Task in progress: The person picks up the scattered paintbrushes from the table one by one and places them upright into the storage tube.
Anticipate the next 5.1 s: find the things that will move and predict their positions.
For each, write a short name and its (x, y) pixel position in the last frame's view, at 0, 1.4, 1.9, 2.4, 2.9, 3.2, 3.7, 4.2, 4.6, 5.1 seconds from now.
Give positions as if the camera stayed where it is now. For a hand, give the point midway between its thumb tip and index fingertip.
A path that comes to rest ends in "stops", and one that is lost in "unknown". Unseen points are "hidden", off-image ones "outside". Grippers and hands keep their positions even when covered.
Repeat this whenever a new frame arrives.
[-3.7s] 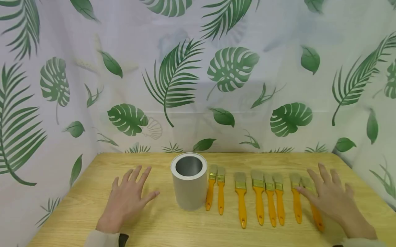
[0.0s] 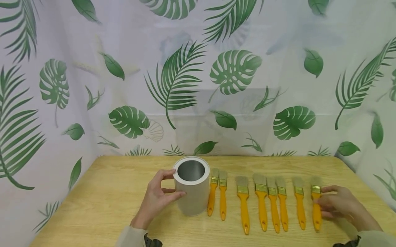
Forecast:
orange-handled paintbrush: (316, 201) (290, 186) (277, 177) (263, 170) (247, 161) (239, 159) (228, 154) (206, 154) (193, 178) (193, 178)
right hand: (313, 190) (293, 172) (281, 168) (263, 162) (250, 156) (243, 152) (235, 149) (216, 151) (229, 154) (254, 160)

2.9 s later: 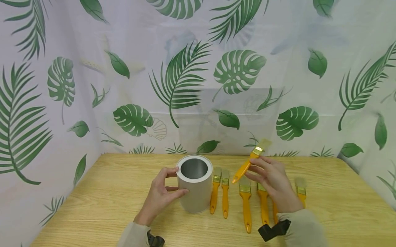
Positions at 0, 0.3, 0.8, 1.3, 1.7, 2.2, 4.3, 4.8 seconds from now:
orange-handled paintbrush: (250, 161) (242, 158) (230, 153) (209, 153) (196, 177) stops
right hand: (253, 155) (246, 152) (238, 148) (219, 150) (232, 153) (256, 160) (304, 197) unknown

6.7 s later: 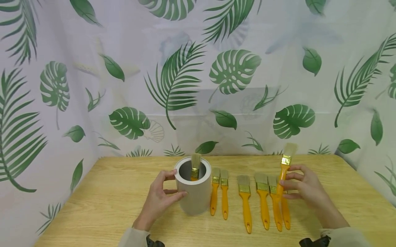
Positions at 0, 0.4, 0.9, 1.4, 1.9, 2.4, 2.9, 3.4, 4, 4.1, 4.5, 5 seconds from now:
orange-handled paintbrush: (283, 174) (272, 166) (261, 156) (246, 149) (232, 146) (221, 146) (189, 178) stops
right hand: (282, 171) (272, 165) (261, 155) (247, 149) (235, 146) (224, 148) (219, 155) (248, 160) (272, 170) (275, 172) (285, 179) (288, 189)

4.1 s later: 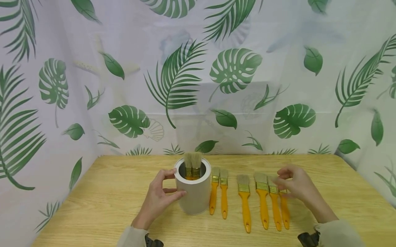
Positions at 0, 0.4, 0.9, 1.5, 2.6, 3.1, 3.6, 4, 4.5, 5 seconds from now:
orange-handled paintbrush: (284, 201) (284, 201) (284, 201) (284, 201) (286, 194) (286, 183) (285, 179) (280, 175) (275, 168) (266, 162)
right hand: (275, 172) (285, 179) (287, 189) (284, 195) (286, 190) (285, 180) (282, 177) (279, 173) (273, 167) (265, 162)

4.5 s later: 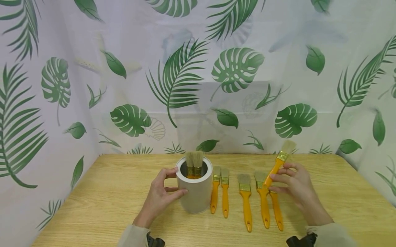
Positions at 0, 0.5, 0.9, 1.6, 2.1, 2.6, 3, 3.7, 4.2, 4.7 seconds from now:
orange-handled paintbrush: (277, 167) (267, 162) (259, 155) (238, 149) (224, 147) (209, 149) (198, 175) hidden hidden hidden
right hand: (275, 167) (267, 162) (258, 156) (241, 150) (228, 148) (215, 150) (212, 155) (242, 158) (256, 166) (270, 173)

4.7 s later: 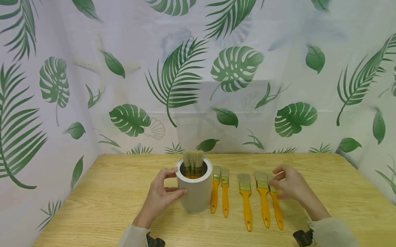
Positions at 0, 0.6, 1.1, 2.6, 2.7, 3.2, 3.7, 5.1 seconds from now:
orange-handled paintbrush: (275, 199) (275, 199) (277, 198) (275, 190) (275, 188) (272, 182) (268, 177) (244, 158)
right hand: (270, 172) (275, 184) (275, 191) (276, 182) (276, 181) (273, 176) (269, 171) (248, 154)

